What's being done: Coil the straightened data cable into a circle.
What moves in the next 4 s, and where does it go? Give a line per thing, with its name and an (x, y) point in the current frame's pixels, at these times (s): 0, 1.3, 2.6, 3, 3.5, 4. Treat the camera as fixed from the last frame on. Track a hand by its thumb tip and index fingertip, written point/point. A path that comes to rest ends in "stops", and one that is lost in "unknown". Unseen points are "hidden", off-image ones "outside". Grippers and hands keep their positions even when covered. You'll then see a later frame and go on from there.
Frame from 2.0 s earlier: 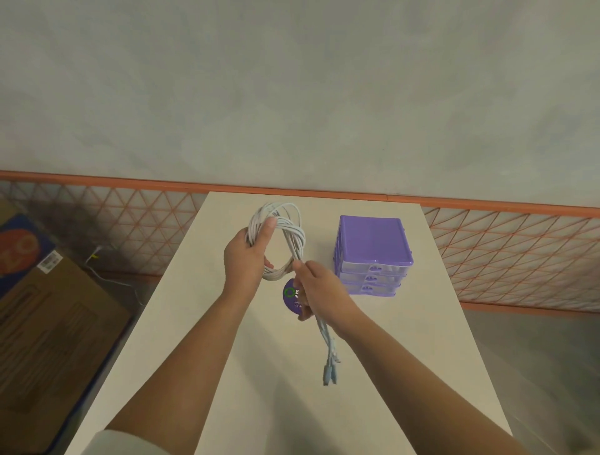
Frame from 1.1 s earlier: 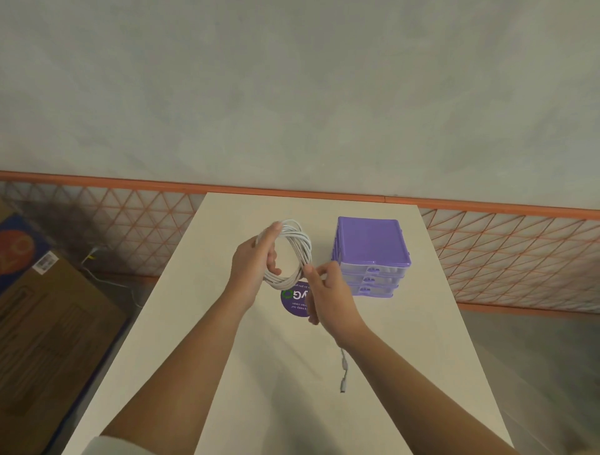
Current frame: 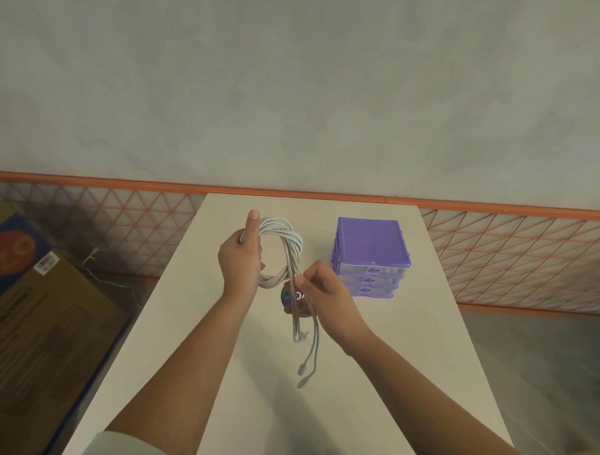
white data cable bundle: (278, 255) (296, 269) (287, 272) (289, 305) (295, 293) (295, 268)
left hand: (252, 211)/(255, 252) (274, 222)/(276, 263) (271, 239)/(289, 259) (301, 272)/(300, 298) (300, 285)/(300, 280) (294, 234)/(291, 255)
right hand: (299, 276)/(306, 289) (308, 252)/(307, 251) (312, 268)/(313, 285) (310, 283)/(315, 293) (342, 268)/(319, 257) (329, 274)/(334, 285)

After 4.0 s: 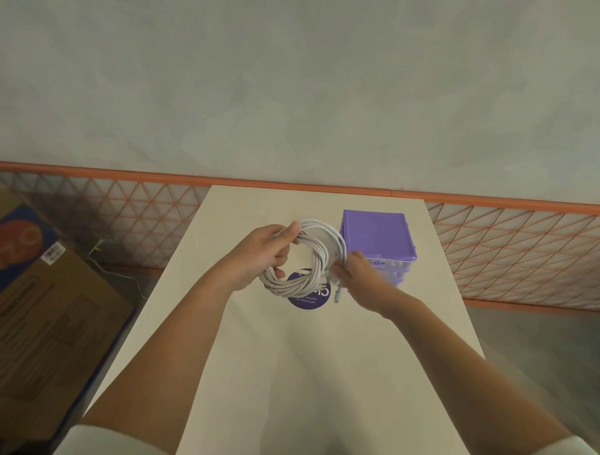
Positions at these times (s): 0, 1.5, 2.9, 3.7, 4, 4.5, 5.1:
white data cable bundle: (300, 259) (316, 269) (315, 255) (299, 247) (287, 245) (287, 262) (284, 264)
left hand: (300, 225)/(296, 246) (312, 232)/(329, 253) (306, 231)/(307, 238) (282, 225)/(282, 231) (261, 222)/(267, 236) (267, 229)/(269, 248) (263, 223)/(246, 245)
right hand: (334, 266)/(339, 277) (325, 262)/(313, 267) (310, 267)/(344, 260) (303, 281)/(305, 303) (306, 298)/(309, 314) (307, 264)/(314, 280) (292, 278)/(304, 294)

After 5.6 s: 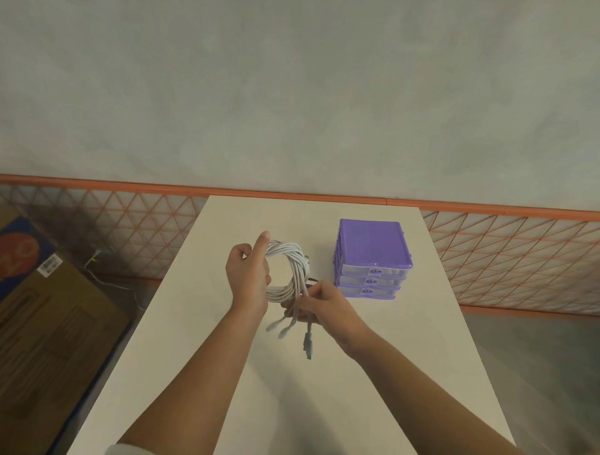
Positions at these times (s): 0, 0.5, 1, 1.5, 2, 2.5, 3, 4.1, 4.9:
white data cable bundle: (286, 274) (286, 279) (286, 273) (296, 269) (290, 290) (300, 297) (303, 290) (305, 293) (310, 287)
left hand: (266, 234)/(249, 257) (266, 237)/(249, 262) (268, 235)/(265, 252) (294, 255)/(299, 258) (285, 251)/(298, 281) (298, 259)/(297, 284) (296, 254)/(289, 283) (298, 255)/(297, 279) (303, 246)/(307, 266)
right hand: (293, 301)/(295, 303) (292, 292)/(299, 301) (303, 297)/(296, 308) (319, 285)/(327, 294) (317, 293)/(321, 300) (330, 316)/(316, 317) (305, 295)/(303, 294) (309, 295)/(301, 297) (303, 286)/(294, 286)

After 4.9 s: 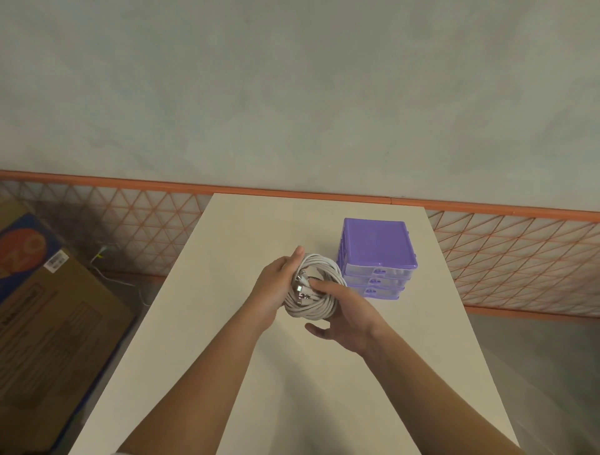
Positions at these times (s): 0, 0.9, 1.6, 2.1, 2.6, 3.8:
white data cable bundle: (313, 286) (319, 287) (305, 277) (309, 285) (317, 288) (312, 279)
left hand: (306, 245)/(310, 266) (305, 251)/(306, 269) (277, 245)/(291, 257) (286, 249)/(293, 267) (328, 296)/(308, 267) (318, 295)/(296, 254)
right hand: (306, 286)/(298, 286) (304, 300)/(305, 292) (334, 280)/(324, 281) (334, 301)/(321, 304) (319, 294)/(322, 292) (333, 290)/(323, 287)

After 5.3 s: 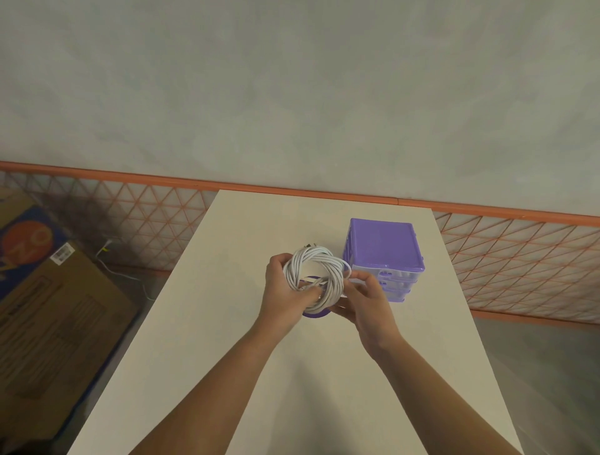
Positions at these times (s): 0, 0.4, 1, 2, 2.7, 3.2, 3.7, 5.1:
white data cable bundle: (316, 279) (315, 281) (316, 280) (319, 296) (324, 299) (325, 301) (326, 303) (316, 304)
left hand: (327, 288)/(300, 259) (323, 291)/(300, 262) (323, 286)/(299, 259) (317, 289)/(305, 268) (328, 296)/(310, 274) (320, 285)/(308, 282) (316, 268)/(319, 279) (302, 277)/(305, 273)
right hand: (341, 281)/(340, 279) (344, 284)/(334, 283) (349, 275)/(345, 278) (327, 305)/(325, 303) (332, 300)/(332, 302) (329, 301)/(330, 308) (328, 309)/(323, 306) (305, 320)/(304, 309)

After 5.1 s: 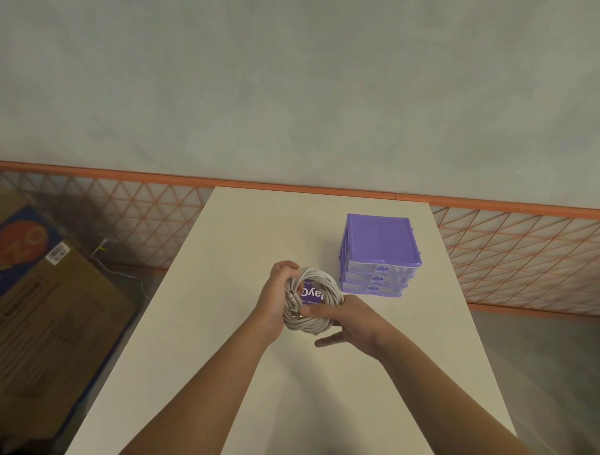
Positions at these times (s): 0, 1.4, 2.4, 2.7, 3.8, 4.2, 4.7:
white data cable bundle: (312, 300) (323, 287) (319, 310) (318, 308) (320, 309) (320, 306) (316, 303)
left hand: (298, 273)/(301, 270) (315, 286)/(321, 269) (308, 277)/(320, 280) (309, 278)/(320, 280) (309, 282)/(320, 284) (310, 282)/(320, 280) (304, 272)/(320, 274)
right hand: (301, 317)/(300, 306) (315, 276)/(321, 291) (317, 287)/(326, 306) (317, 291)/(321, 293) (316, 287)/(326, 291) (318, 292)/(327, 290) (318, 293)/(312, 283)

